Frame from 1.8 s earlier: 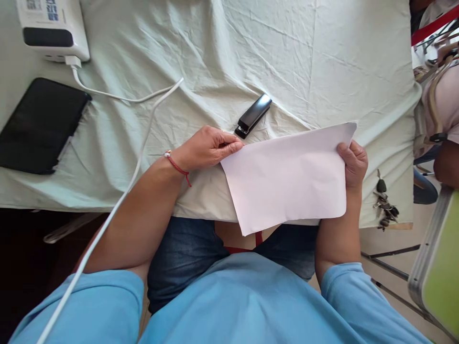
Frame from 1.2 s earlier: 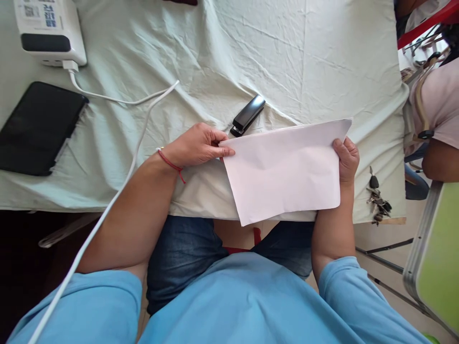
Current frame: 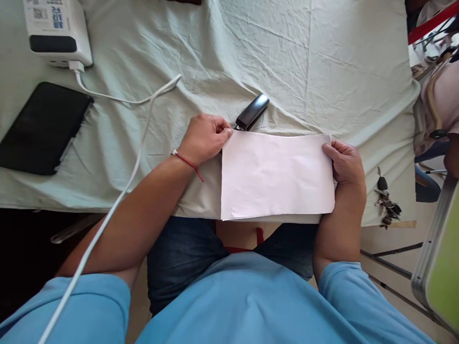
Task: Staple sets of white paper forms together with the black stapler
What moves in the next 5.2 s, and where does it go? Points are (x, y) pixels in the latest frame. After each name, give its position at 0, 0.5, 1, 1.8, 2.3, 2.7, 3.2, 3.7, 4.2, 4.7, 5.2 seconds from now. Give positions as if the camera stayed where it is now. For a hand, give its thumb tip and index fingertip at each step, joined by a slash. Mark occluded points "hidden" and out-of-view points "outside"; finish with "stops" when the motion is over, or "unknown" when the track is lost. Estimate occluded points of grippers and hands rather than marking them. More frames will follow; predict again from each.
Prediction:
stack of white paper forms: (278, 175) (286, 179) (295, 176) (294, 177) (288, 179) (296, 177) (289, 156) (303, 136) (303, 130) (306, 126) (307, 123)
left hand: (231, 131)/(231, 138) (237, 130)/(244, 129) (245, 131)/(249, 122) (240, 135)/(258, 127) (247, 133)/(256, 117) (252, 140)/(242, 128) (246, 129)/(229, 132) (250, 149)/(241, 148) (252, 150)/(244, 148) (254, 151)/(238, 151) (253, 146)/(237, 153)
right hand: (318, 145)/(324, 146) (322, 154)/(329, 153) (335, 148)/(341, 152) (335, 150)/(340, 154) (339, 154)/(338, 152) (348, 150)/(349, 150) (342, 153)/(340, 148) (350, 145)/(351, 143) (347, 141)/(347, 143) (351, 141)/(349, 145) (352, 137)/(351, 147)

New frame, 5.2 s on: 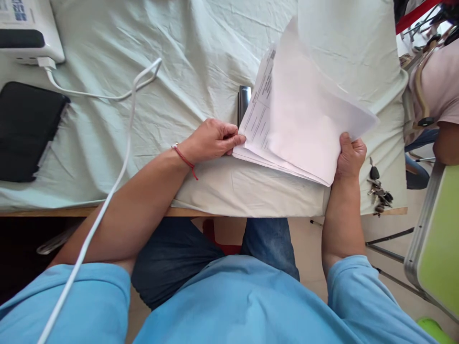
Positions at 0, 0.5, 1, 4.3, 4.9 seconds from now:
stack of white paper forms: (298, 117) (297, 116) (296, 118) (324, 77) (299, 116)
left hand: (244, 142)/(228, 150) (242, 142)/(233, 145) (240, 148)/(228, 150) (235, 106)/(232, 97) (242, 128)/(240, 116)

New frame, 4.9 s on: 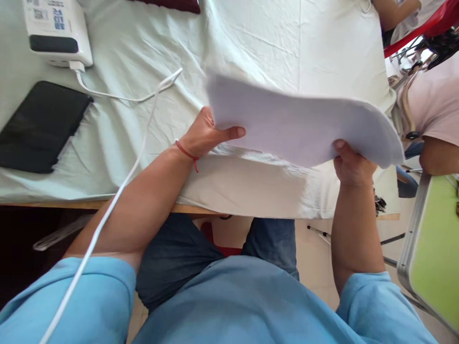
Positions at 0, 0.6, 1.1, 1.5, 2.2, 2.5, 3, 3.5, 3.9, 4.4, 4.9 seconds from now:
stack of white paper forms: (301, 124) (291, 147) (286, 176) (288, 168) (290, 167) (291, 169) (294, 174) (292, 153) (291, 153) (290, 149) (289, 150)
black stapler: (253, 116) (253, 116) (253, 116) (253, 116) (253, 116) (252, 117) (249, 107) stops
left hand: (250, 133)/(247, 122) (250, 131)/(242, 138) (241, 141)/(242, 147) (240, 135)/(244, 134) (240, 135)/(253, 117) (238, 136)/(251, 128) (251, 143)/(246, 113) (249, 141)/(235, 149) (248, 149)/(237, 149) (245, 137)/(231, 143) (245, 144)/(237, 146)
right hand: (330, 143)/(345, 141) (329, 144)/(337, 143) (312, 161)/(318, 162) (313, 153)/(320, 156) (328, 145)/(331, 157) (328, 146)/(329, 155) (335, 152)/(338, 154) (335, 146)/(335, 150) (329, 147)/(330, 149) stops

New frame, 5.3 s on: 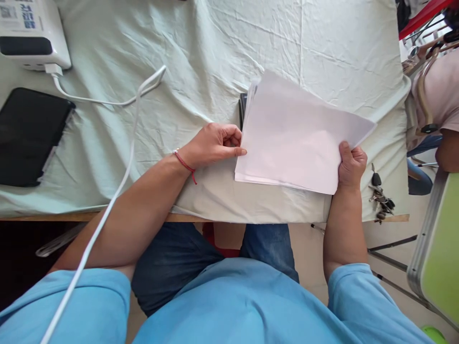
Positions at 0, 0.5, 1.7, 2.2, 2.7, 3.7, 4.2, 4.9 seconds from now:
stack of white paper forms: (298, 137) (297, 129) (299, 124) (297, 124) (299, 125) (296, 130) (296, 133) (297, 135)

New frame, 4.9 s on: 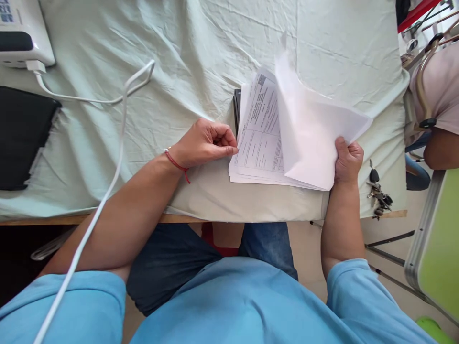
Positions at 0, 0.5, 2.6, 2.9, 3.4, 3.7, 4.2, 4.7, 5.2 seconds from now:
stack of white paper forms: (294, 132) (290, 139) (276, 154) (276, 116) (304, 134) (310, 127) (282, 129) (281, 159) (275, 170)
left hand: (238, 155)/(230, 152) (245, 142)/(225, 148) (234, 136)/(230, 132) (226, 118)/(228, 125) (240, 136)/(213, 147) (239, 134)/(206, 144) (226, 113)/(223, 119) (235, 129)/(228, 142) (236, 141)/(230, 149)
right hand: (337, 132)/(339, 138) (334, 137)/(333, 139) (319, 148)/(318, 139) (318, 133)/(316, 138) (323, 137)/(319, 136) (315, 140)/(317, 129) (309, 146)/(315, 138) (310, 160)/(313, 157) (317, 141)/(319, 149)

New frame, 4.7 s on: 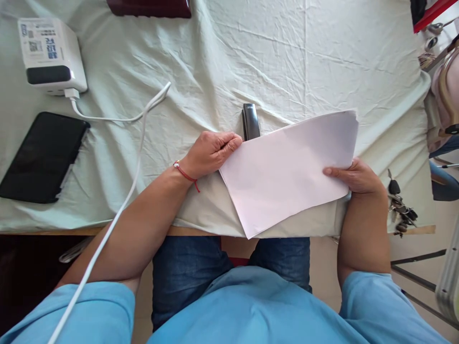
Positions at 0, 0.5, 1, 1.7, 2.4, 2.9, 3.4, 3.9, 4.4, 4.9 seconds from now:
stack of white paper forms: (290, 170) (285, 181) (282, 191) (283, 190) (295, 180) (295, 179) (296, 177) (300, 177) (303, 175) (296, 174)
left hand: (245, 142)/(237, 154) (245, 153)/(239, 161) (246, 159)/(241, 166) (245, 157)/(245, 162) (243, 151)/(243, 151) (242, 151)/(244, 151) unknown
right hand: (321, 171)/(325, 167) (329, 151)/(330, 158) (327, 149)/(328, 154) (321, 147)/(325, 156) (334, 149)/(339, 151) (333, 146)/(341, 151) (335, 147)/(341, 151) (337, 148)/(344, 152) (344, 149)/(347, 151) (332, 146)/(339, 152)

